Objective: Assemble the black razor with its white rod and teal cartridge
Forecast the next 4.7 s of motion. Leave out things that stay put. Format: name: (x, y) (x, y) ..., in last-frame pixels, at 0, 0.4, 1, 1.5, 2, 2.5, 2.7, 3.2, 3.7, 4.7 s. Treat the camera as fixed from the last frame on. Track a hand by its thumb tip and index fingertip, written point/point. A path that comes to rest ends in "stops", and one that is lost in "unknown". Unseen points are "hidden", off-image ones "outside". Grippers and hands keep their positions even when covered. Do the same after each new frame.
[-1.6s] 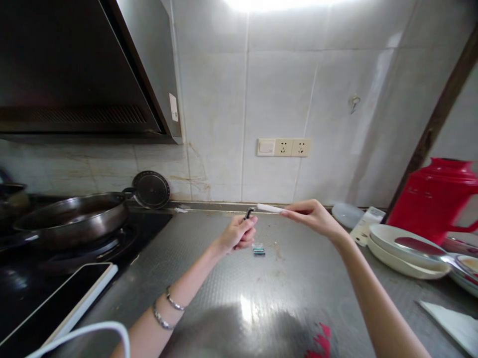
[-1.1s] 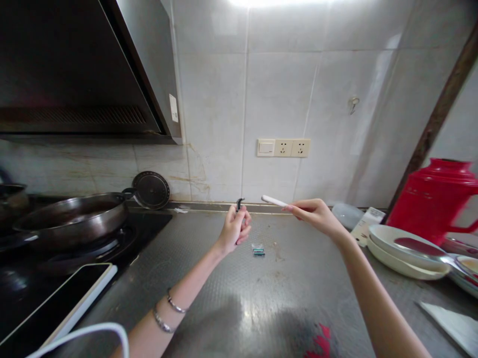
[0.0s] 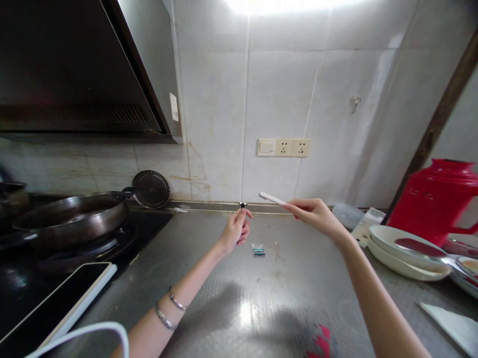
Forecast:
black and silver razor handle: (242, 212) (245, 229) (251, 230) (255, 232) (254, 232) (254, 235) (253, 233) (250, 229) stops
white toothbrush-like rod: (285, 204) (284, 205) (281, 213) (276, 213) (277, 212) (279, 221) (276, 212) (279, 207) (278, 211) (273, 212)
left hand: (246, 210)/(252, 219) (250, 214)/(251, 228) (252, 216)/(256, 229) (256, 222)/(259, 237) (256, 221)/(256, 239) (258, 224)/(257, 240) (256, 222)/(256, 239) (254, 219)/(257, 230) (254, 218)/(253, 227) (253, 218)/(252, 228)
right hand: (286, 207)/(293, 219) (286, 208)/(284, 215) (285, 217)/(282, 222) (281, 216)/(280, 221) (281, 216)/(279, 221) (282, 224)/(283, 229) (280, 217)/(278, 220) (283, 211)/(276, 207) (285, 216)/(276, 210) (281, 217)/(272, 211)

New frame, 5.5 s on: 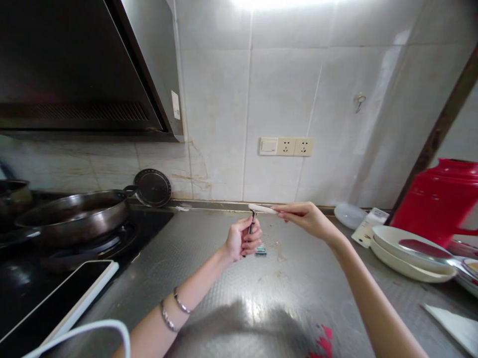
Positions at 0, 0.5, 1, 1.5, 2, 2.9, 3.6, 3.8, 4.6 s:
black and silver razor handle: (251, 228) (252, 228) (249, 224) (246, 213) (246, 223) (247, 224) (246, 224) (245, 223) (242, 222)
white toothbrush-like rod: (274, 212) (275, 212) (280, 202) (282, 203) (279, 222) (270, 222) (268, 222) (268, 230) (273, 203)
left hand: (252, 217)/(253, 231) (254, 218)/(253, 233) (254, 215)/(256, 220) (254, 215)/(255, 219) (252, 228)/(256, 221) (247, 226)/(255, 222) (247, 224)/(254, 222) (246, 225)/(255, 222) (250, 219)/(248, 224)
right hand: (281, 216)/(272, 211) (281, 217)/(272, 212) (283, 207)/(276, 206) (290, 211)/(278, 197) (292, 225)/(279, 220) (278, 227)/(267, 222) (276, 227)/(265, 220) (276, 230)/(265, 225) (276, 210)/(267, 201)

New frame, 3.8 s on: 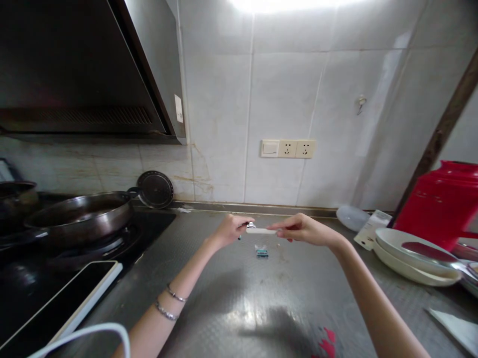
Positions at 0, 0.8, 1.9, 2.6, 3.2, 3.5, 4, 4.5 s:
black and silver razor handle: (247, 225) (244, 224) (246, 232) (244, 234) (244, 232) (244, 233) (247, 233) (248, 230)
white toothbrush-like rod: (270, 232) (275, 205) (255, 233) (251, 235) (250, 234) (251, 235) (254, 239) (266, 231)
left hand: (248, 227)/(257, 224) (252, 221)/(250, 225) (254, 228)/(251, 234) stops
right hand: (278, 232)/(267, 227) (278, 212)/(269, 203) (255, 234)/(256, 248) (251, 234)/(251, 248) (248, 236)/(247, 250) (250, 237)/(249, 251) (252, 242)/(252, 256) (263, 237)/(261, 250)

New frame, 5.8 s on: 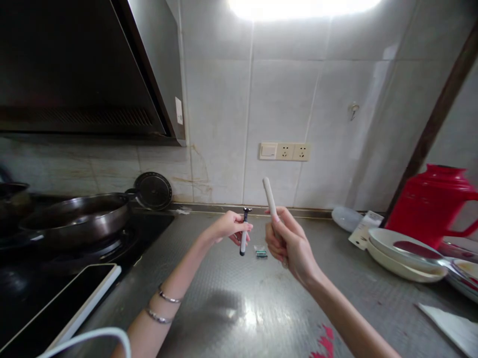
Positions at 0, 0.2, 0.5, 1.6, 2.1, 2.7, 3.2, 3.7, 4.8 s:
black and silver razor handle: (244, 233) (243, 233) (241, 241) (244, 242) stops
white toothbrush-like rod: (273, 209) (270, 202) (259, 215) (254, 223) (254, 223) (255, 223) (255, 223) (254, 221) (259, 219)
left hand: (256, 227)/(250, 231) (255, 230)/(250, 235) (253, 237)/(246, 242) (253, 237)/(246, 243) (252, 235)/(246, 241) (253, 237)/(246, 243) (254, 240)/(248, 245) (254, 239)/(247, 244) (253, 239)/(246, 241)
right hand: (274, 216)/(266, 217) (271, 205)/(267, 209) (261, 214)/(266, 225) (254, 222)/(259, 229) (255, 222)/(257, 228) (256, 223)/(259, 229) (255, 223)/(259, 232) (255, 221)/(257, 225) (259, 220)/(262, 227)

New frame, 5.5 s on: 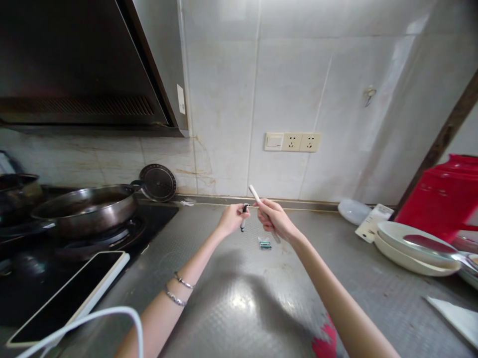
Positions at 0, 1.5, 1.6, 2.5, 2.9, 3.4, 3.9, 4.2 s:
white toothbrush-like rod: (264, 210) (258, 235) (260, 232) (271, 225) (281, 217) (273, 220) (267, 239) (257, 253)
right hand: (258, 202)/(255, 207) (257, 222)/(254, 230) (257, 222)/(255, 229) (269, 215)/(265, 220) (276, 208)/(272, 211) (266, 218)/(269, 228) (264, 228)/(266, 242) (256, 238)/(258, 246)

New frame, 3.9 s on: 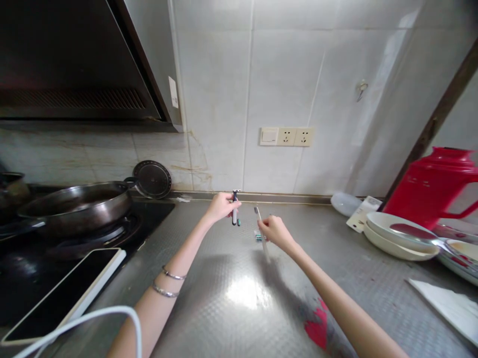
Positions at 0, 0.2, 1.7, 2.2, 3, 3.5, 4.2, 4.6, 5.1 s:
black and silver razor handle: (235, 208) (234, 207) (244, 218) (244, 219) (243, 218) (243, 218) (244, 215) (248, 215) (250, 211)
white toothbrush-like rod: (262, 232) (252, 246) (248, 251) stops
teal razor cartridge: (259, 237) (259, 237) (259, 237) (262, 235) (262, 216) (261, 214) (259, 209) (258, 197) (255, 196)
left hand: (241, 204)/(239, 206) (241, 204)/(238, 206) (249, 215)/(248, 217) (249, 216)/(248, 217) (250, 216)/(248, 218) (249, 216)/(248, 217) (252, 213)/(250, 213) (258, 212)/(252, 211) (259, 216)/(250, 218)
right hand: (259, 221)/(262, 235) (252, 232)/(253, 239) (263, 234)/(260, 236) (265, 235)/(261, 237) (265, 219)/(263, 220) (263, 217)/(260, 215) (264, 212)/(261, 208) (264, 201)/(260, 197) (259, 199)/(255, 194)

